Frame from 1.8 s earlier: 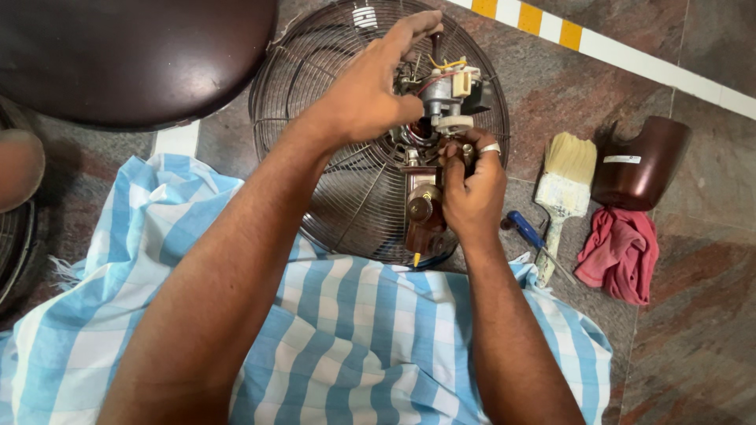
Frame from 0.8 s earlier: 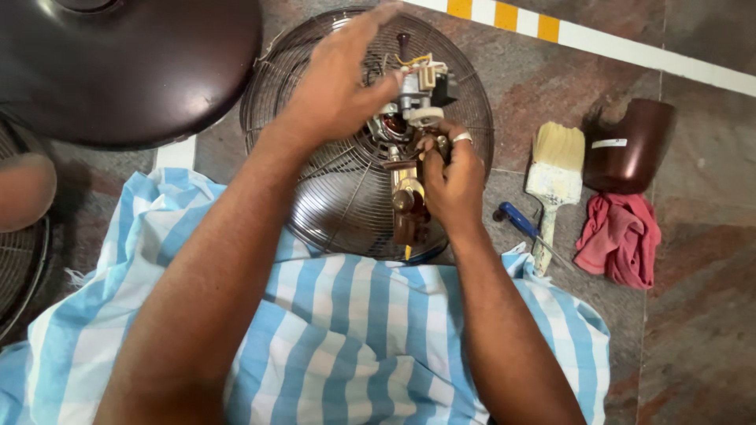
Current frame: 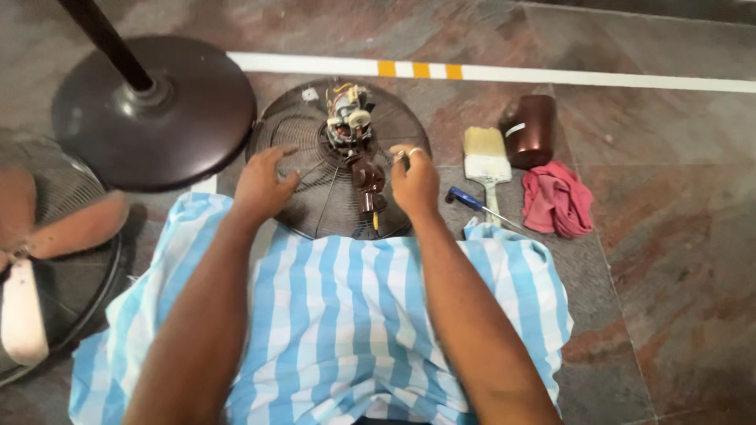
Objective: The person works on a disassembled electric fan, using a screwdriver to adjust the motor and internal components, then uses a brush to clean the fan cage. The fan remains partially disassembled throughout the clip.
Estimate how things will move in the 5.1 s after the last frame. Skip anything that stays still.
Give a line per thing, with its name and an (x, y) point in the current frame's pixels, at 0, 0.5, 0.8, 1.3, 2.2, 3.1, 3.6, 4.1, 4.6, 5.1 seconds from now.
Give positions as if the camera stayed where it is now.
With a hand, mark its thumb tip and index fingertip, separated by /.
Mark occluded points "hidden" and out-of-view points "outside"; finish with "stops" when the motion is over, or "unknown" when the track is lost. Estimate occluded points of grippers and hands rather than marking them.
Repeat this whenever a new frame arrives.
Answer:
fan motor with wire rear cage and brown bracket: (343, 151) (343, 151) (343, 151) (343, 151) (368, 141) (369, 143) (365, 146) (362, 146) (367, 136) (368, 139)
tester screwdriver with orange band: (398, 157) (430, 147) (439, 146) (399, 153) (390, 155) (380, 162) (358, 171) (343, 174) (362, 164) (396, 141)
left hand: (296, 177)/(294, 152) (322, 180)/(322, 161) (347, 184)/(343, 157) (353, 231)/(331, 173) (329, 227)/(331, 157) (298, 201)/(283, 167) (267, 175)/(267, 164) (267, 173)/(267, 157) (278, 136)/(279, 125) (337, 156)/(330, 139)
right hand: (398, 156)/(394, 150) (441, 130)/(429, 138) (450, 139)/(440, 141) (391, 154)/(393, 155) (379, 153)/(386, 158) (366, 161)/(373, 163) (347, 176)/(350, 167) (336, 185)/(338, 160) (354, 167)/(356, 157) (390, 145)/(405, 98)

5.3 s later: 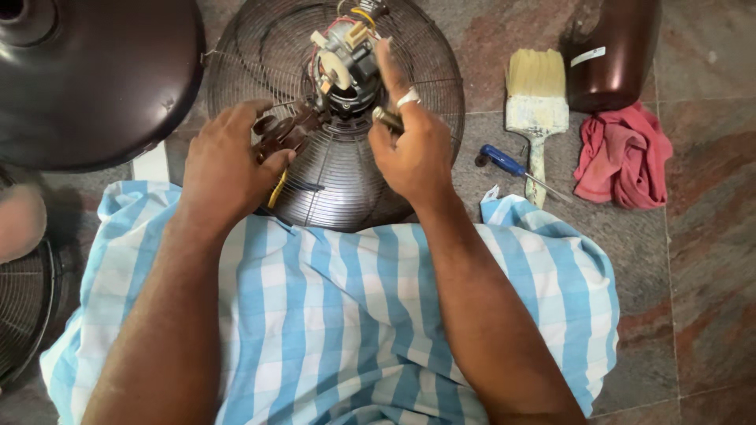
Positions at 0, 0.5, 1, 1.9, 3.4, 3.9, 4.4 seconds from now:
fan motor with wire rear cage and brown bracket: (340, 103) (338, 103) (336, 102) (328, 105) stops
tester screwdriver with orange band: (386, 118) (389, 116) (405, 102) (371, 140) (379, 110) (389, 116) (380, 111)
left hand: (290, 154)/(266, 107) (289, 156)/(262, 117) (288, 160)/(265, 117) (289, 163)/(264, 116) (291, 165)/(265, 135) (291, 164)/(268, 134) (294, 163)/(271, 133)
right hand: (378, 119)/(391, 46) (380, 118)/(386, 56) (399, 113)/(414, 42) (350, 140)/(343, 82) (358, 81)/(383, 113) (364, 98)/(382, 115) (360, 88)/(377, 97)

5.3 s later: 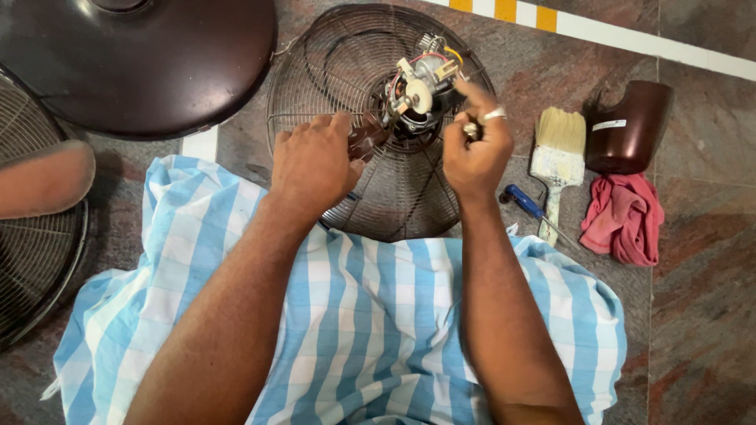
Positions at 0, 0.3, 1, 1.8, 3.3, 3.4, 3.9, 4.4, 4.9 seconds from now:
fan motor with wire rear cage and brown bracket: (392, 119) (391, 118) (408, 121) (409, 120) (399, 122) (399, 121) (407, 121) stops
tester screwdriver with orange band: (470, 130) (481, 134) (453, 118) (468, 118) (467, 137) (462, 139) (445, 148) (449, 145) (442, 150)
left hand: (358, 164)/(342, 130) (358, 162)/(341, 130) (360, 165)/(344, 122) (361, 163)/(345, 117) (357, 174)/(336, 114) (361, 174)/(335, 113) (363, 166)/(342, 117) (365, 169)/(337, 124) (364, 170)/(333, 123)
right hand: (461, 118)/(461, 86) (468, 117)/(466, 99) (439, 112)/(443, 110) (453, 121)/(445, 114) (461, 133)/(462, 133) (456, 135)/(456, 133) (440, 152)/(447, 139) (446, 153)/(451, 136) (440, 156)/(444, 143)

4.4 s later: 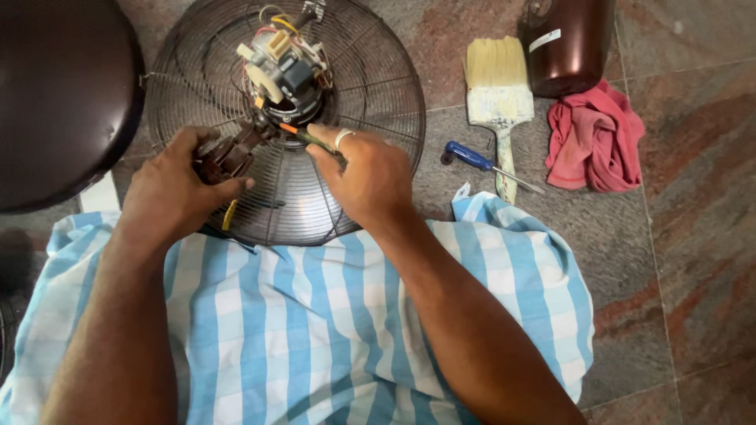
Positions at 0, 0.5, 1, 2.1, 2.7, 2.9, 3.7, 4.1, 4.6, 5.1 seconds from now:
tester screwdriver with orange band: (311, 138) (313, 144) (311, 160) (309, 153) (308, 147) (308, 151) (305, 152) (305, 150) (295, 151) (304, 154)
left hand: (248, 187)/(206, 145) (247, 188)/(203, 145) (252, 189)/(203, 141) (247, 195)/(195, 147) (245, 194)/(189, 149) stops
right hand: (309, 149)/(311, 128) (311, 153)/(315, 135) (319, 180)/(332, 179) (321, 175)/(323, 166) (318, 173)/(319, 156) (319, 176)/(321, 161) (317, 175)/(319, 165) (312, 173)/(317, 159) (303, 175)/(311, 166) (314, 177)/(323, 172)

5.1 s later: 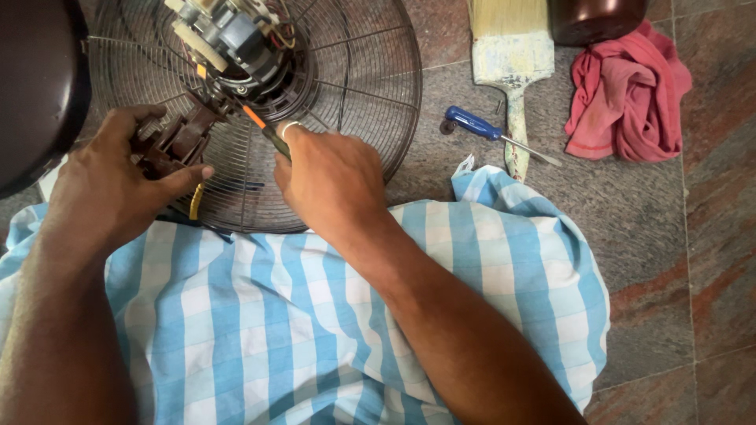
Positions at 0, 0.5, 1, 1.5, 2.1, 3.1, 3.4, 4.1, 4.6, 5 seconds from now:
tester screwdriver with orange band: (266, 129) (258, 123) (257, 124) (257, 129) (255, 130) (269, 125) (283, 137) (284, 134) (280, 135) (289, 136)
left hand: (209, 177)/(139, 123) (207, 177)/(137, 124) (207, 178)/(141, 122) (204, 178)/(142, 121) (206, 176)/(141, 123) (141, 112)/(134, 92) (185, 65)/(184, 79) (211, 83)/(195, 84) (115, 60)/(98, 70) (10, 127)/(4, 134)
right hand: (281, 156)/(292, 149) (272, 154)/(280, 128) (269, 151)/(277, 130) (266, 161)/(277, 134) (267, 162)/(276, 137) (281, 152)/(301, 129) (294, 161)/(314, 136) (288, 156)/(312, 131) (286, 155)/(299, 130) (295, 155)/(306, 137)

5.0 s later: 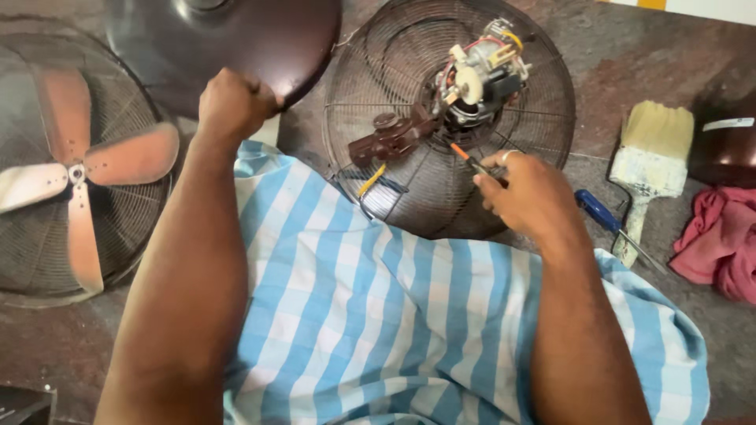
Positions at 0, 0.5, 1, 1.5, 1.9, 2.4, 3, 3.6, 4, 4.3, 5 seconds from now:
tester screwdriver with orange band: (476, 165) (475, 164) (484, 169) (537, 187) (532, 193) (503, 182) (502, 185) (498, 187) (498, 187) (503, 186) (506, 177)
left hand: (276, 92)/(268, 95) (272, 91)/(272, 89) (280, 67)/(273, 65) (309, 106)/(309, 99) (294, 97)/(288, 98) (287, 97)/(281, 102) (266, 96)/(270, 92) (270, 105)/(281, 74) (273, 117)/(283, 83) (289, 83)/(290, 63) (376, 167)/(362, 121)
right hand: (478, 179)/(485, 171) (476, 179)/(486, 167) (484, 186)/(490, 176) (538, 211)/(545, 198) (531, 209)/(536, 192) (510, 205)/(517, 184) (507, 208)/(515, 186) (503, 210)/(511, 189) (503, 209)/(511, 186) (507, 207)/(513, 186) (509, 198)/(520, 176)

